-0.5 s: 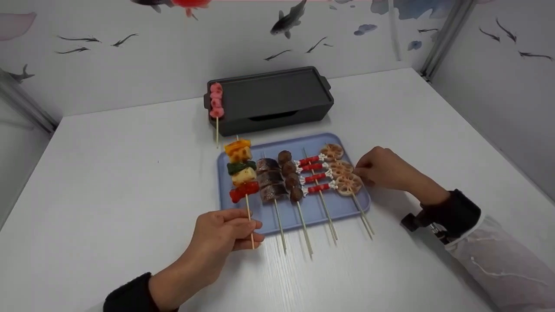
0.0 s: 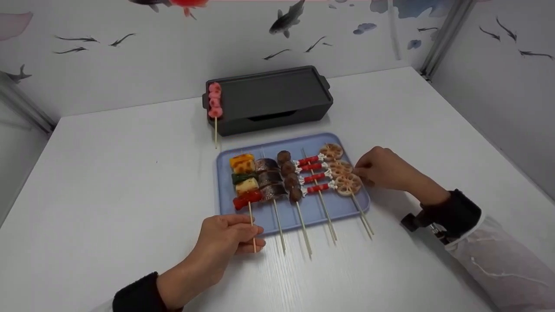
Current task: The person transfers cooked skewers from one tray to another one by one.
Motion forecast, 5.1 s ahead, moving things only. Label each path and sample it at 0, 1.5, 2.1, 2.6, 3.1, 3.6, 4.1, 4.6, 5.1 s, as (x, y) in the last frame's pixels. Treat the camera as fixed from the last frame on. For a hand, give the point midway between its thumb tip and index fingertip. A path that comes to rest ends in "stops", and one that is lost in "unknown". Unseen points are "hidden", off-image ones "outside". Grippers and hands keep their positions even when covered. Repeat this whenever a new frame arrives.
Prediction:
pink ball skewer: (215, 107) (215, 107) (215, 107) (215, 106) (214, 106) (208, 103) (211, 133) (211, 155) (222, 185)
left hand: (258, 224) (216, 187) (215, 137) (223, 130) (225, 129) (225, 138) (224, 175) (222, 197) (233, 223)

